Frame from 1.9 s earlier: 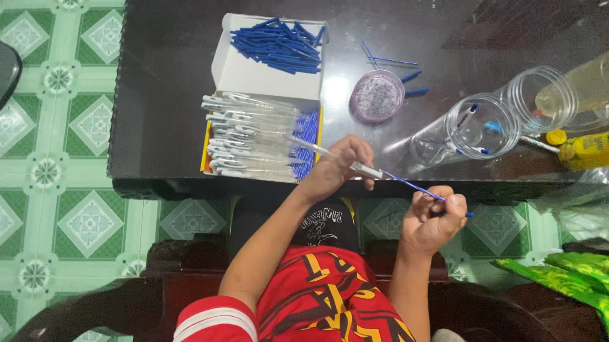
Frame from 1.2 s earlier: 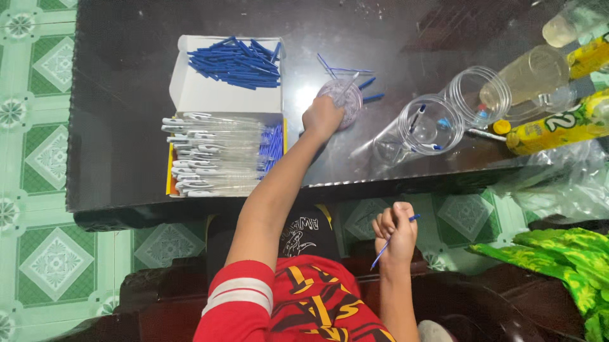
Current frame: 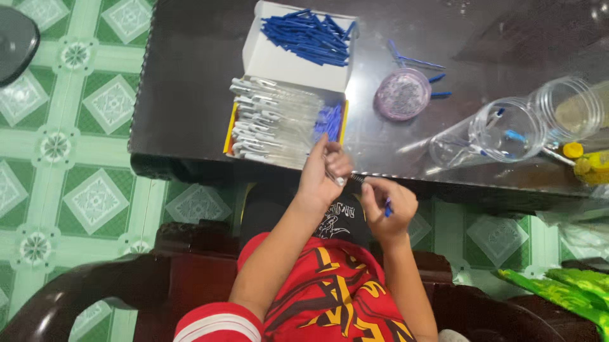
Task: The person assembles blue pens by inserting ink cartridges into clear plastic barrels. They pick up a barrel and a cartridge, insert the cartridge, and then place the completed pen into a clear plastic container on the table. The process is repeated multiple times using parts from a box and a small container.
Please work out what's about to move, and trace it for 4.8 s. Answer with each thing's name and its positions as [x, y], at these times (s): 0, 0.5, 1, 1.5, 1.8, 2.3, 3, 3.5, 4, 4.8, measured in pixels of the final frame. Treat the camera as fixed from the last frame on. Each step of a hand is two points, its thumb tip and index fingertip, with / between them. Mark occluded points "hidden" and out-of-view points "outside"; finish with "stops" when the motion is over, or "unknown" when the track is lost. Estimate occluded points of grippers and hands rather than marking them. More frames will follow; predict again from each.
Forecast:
clear pen barrel with white clip: [334, 175] [333, 175] [337, 175] [345, 185] [332, 172] [338, 172] [312, 184] [303, 184] [304, 189] [319, 207]
thin blue ink cartridge: [362, 180] [346, 188] [389, 203] [379, 210] [339, 174] [353, 175] [342, 188] [335, 188] [334, 196] [320, 207]
dark blue pen plunger: [387, 207] [368, 212] [431, 226] [409, 247] [394, 205] [405, 196] [420, 197] [394, 200] [397, 205] hidden
left hand: [328, 134]/[341, 144] [313, 133]/[329, 144] [316, 140]/[335, 148] [322, 142]/[341, 156] [352, 158]/[373, 174] [348, 171]/[362, 169] [364, 196]/[353, 190] [357, 198]/[345, 192] [361, 207]/[350, 202] [373, 223]/[373, 214]
right hand: [363, 184]/[364, 181] [346, 191]/[348, 187] [444, 200]/[414, 210] [423, 240]/[399, 223] [394, 186]/[387, 154] [409, 181]/[391, 147] [450, 186]/[416, 190] [401, 203]/[395, 189] [402, 216]/[390, 200] [385, 222]/[384, 216]

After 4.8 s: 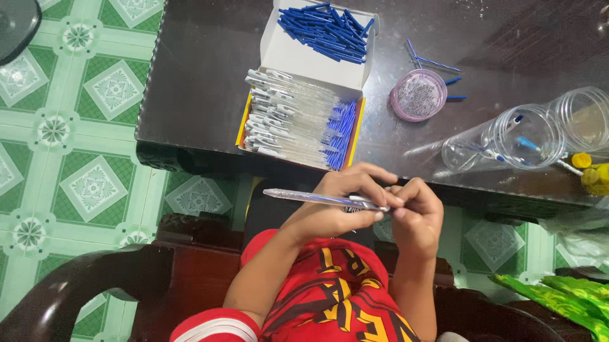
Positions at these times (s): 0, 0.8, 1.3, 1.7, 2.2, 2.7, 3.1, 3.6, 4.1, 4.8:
clear pen barrel with white clip: [325, 199] [430, 180] [491, 154] hidden hidden hidden hidden hidden hidden hidden
thin blue ink cartridge: [328, 199] [431, 180] hidden hidden hidden hidden hidden hidden hidden hidden
clear pen barrel with white clip: hidden hidden hidden hidden hidden [323, 145] [321, 184] [321, 180] [339, 171] [368, 201]
left hand: [384, 215]/[385, 206] [399, 223]/[399, 160] [328, 140]/[327, 135] [315, 144]/[314, 138] [317, 147]/[318, 140] [325, 147]/[327, 137] [324, 159]/[334, 158] [344, 174]/[343, 184] [354, 176]/[345, 185] [371, 208]/[382, 186]
right hand: [394, 214]/[392, 208] [486, 185]/[468, 194] [548, 132]/[573, 133] [420, 108]/[428, 97] [418, 100]/[423, 98] [416, 103]/[424, 97] [420, 95]/[425, 96] [429, 84]/[434, 89] [430, 91]/[430, 87] [397, 191]/[391, 198]

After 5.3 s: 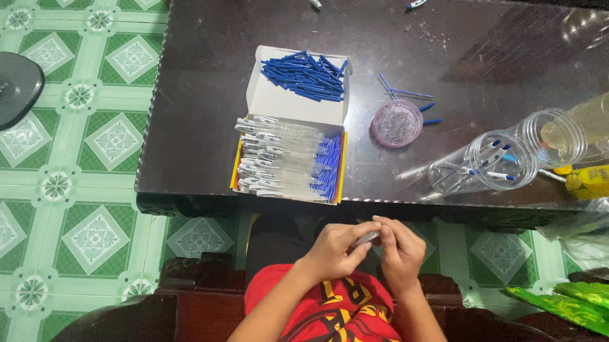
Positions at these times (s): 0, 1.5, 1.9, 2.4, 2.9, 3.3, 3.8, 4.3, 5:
clear pen barrel with white clip: [364, 238] [321, 225] [316, 223] [317, 216] [311, 214] [312, 213] [312, 215] [313, 227] [313, 229]
thin blue ink cartridge: hidden hidden hidden hidden hidden [336, 139] [360, 143] [354, 177] [353, 188]
left hand: [368, 245]/[379, 226] [328, 226]/[328, 217] [323, 222]/[322, 215] [323, 215]/[322, 208] [316, 214]/[316, 206] [316, 213]/[316, 204] [317, 214]/[316, 206] [320, 226]/[318, 217] [319, 230]/[318, 219]
right hand: [385, 227]/[375, 221] [404, 71]/[404, 69] [337, 176]/[330, 162] [338, 165]/[334, 159] [345, 150]/[340, 152] [344, 140]/[338, 140] [360, 131]/[354, 113] [365, 143]/[362, 126] [364, 154]/[362, 137]

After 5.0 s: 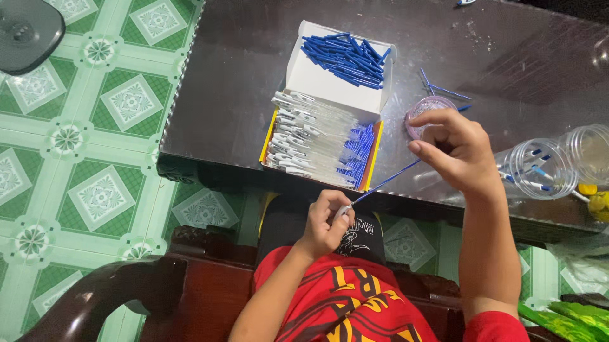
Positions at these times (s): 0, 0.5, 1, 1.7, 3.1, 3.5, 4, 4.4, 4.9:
clear pen barrel with white clip: [341, 214] [341, 214] [344, 219] [347, 224] [345, 208] [336, 199] [329, 197] [340, 189] [355, 210]
thin blue ink cartridge: [394, 177] [395, 176] [398, 183] [404, 187] [363, 181] [348, 182] [338, 181] [349, 178] [376, 191]
dark blue pen plunger: hidden hidden hidden hidden hidden hidden [351, 81] [400, 141] [422, 161]
left hand: [347, 215]/[348, 205] [348, 218]/[348, 206] [349, 221]/[351, 211] [354, 226]/[356, 215] [356, 204]/[359, 202] [346, 195]/[347, 200] [337, 192]/[343, 190] [347, 187]/[354, 185] [367, 206]/[377, 205]
right hand: [412, 144]/[413, 126] [417, 143]/[421, 121] [415, 150]/[420, 135] [422, 155]/[428, 139] [357, 174]/[357, 179] [367, 90]/[368, 75] [357, 85]/[358, 87] [406, 168]/[400, 136] [440, 154]/[428, 146]

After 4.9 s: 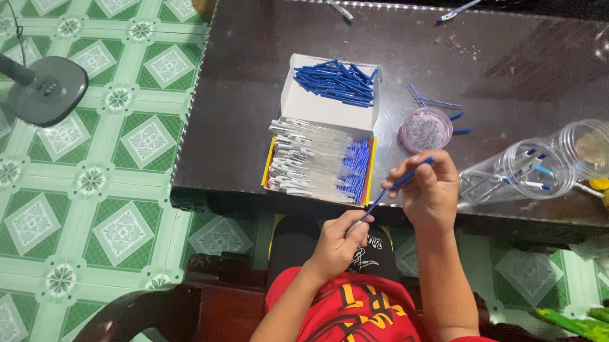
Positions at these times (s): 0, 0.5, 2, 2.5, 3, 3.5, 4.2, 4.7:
clear pen barrel with white clip: [354, 228] [357, 234] [532, 191] [513, 184] hidden hidden hidden hidden
thin blue ink cartridge: [372, 207] [374, 215] [527, 190] hidden hidden hidden hidden hidden
dark blue pen plunger: [410, 175] [412, 178] [590, 193] hidden hidden hidden hidden hidden
left hand: [364, 223]/[374, 221] [368, 229]/[377, 227] [378, 229]/[378, 222] [370, 224]/[370, 224] [325, 186]/[325, 175] [315, 175]/[319, 169] [314, 168]/[318, 159] [303, 182]/[302, 175]
right hand: [426, 166]/[415, 160] [425, 166]/[418, 161] [590, 195]/[607, 196] [565, 185]/[567, 188] [367, 176]/[372, 162] [376, 155]/[378, 144] [417, 139]/[426, 134] [423, 135]/[429, 136]

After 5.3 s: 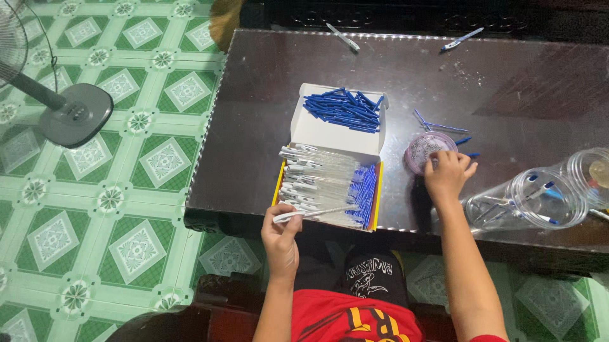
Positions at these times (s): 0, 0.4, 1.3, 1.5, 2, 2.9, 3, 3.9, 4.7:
clear pen barrel with white clip: [315, 213] [322, 225] [327, 217] [353, 229] [359, 251] [342, 242] [338, 243] [335, 242] [341, 220]
thin blue ink cartridge: hidden hidden hidden hidden hidden hidden hidden [377, 183] [398, 179]
left hand: [300, 214]/[291, 209] [304, 215]/[306, 211] [333, 220]/[336, 210] [358, 232]/[361, 225] [367, 250]/[373, 246] [350, 238]/[352, 236] [348, 238]/[349, 238] [345, 235]/[345, 236] [354, 215]/[356, 213]
right hand: [428, 161]/[432, 157] [432, 162]/[437, 162] [433, 150]/[432, 147] [368, 224]/[366, 224] [372, 243]/[371, 245] [368, 208]/[365, 198] [363, 197]/[364, 182] [375, 185]/[383, 186] [412, 171]/[398, 174]

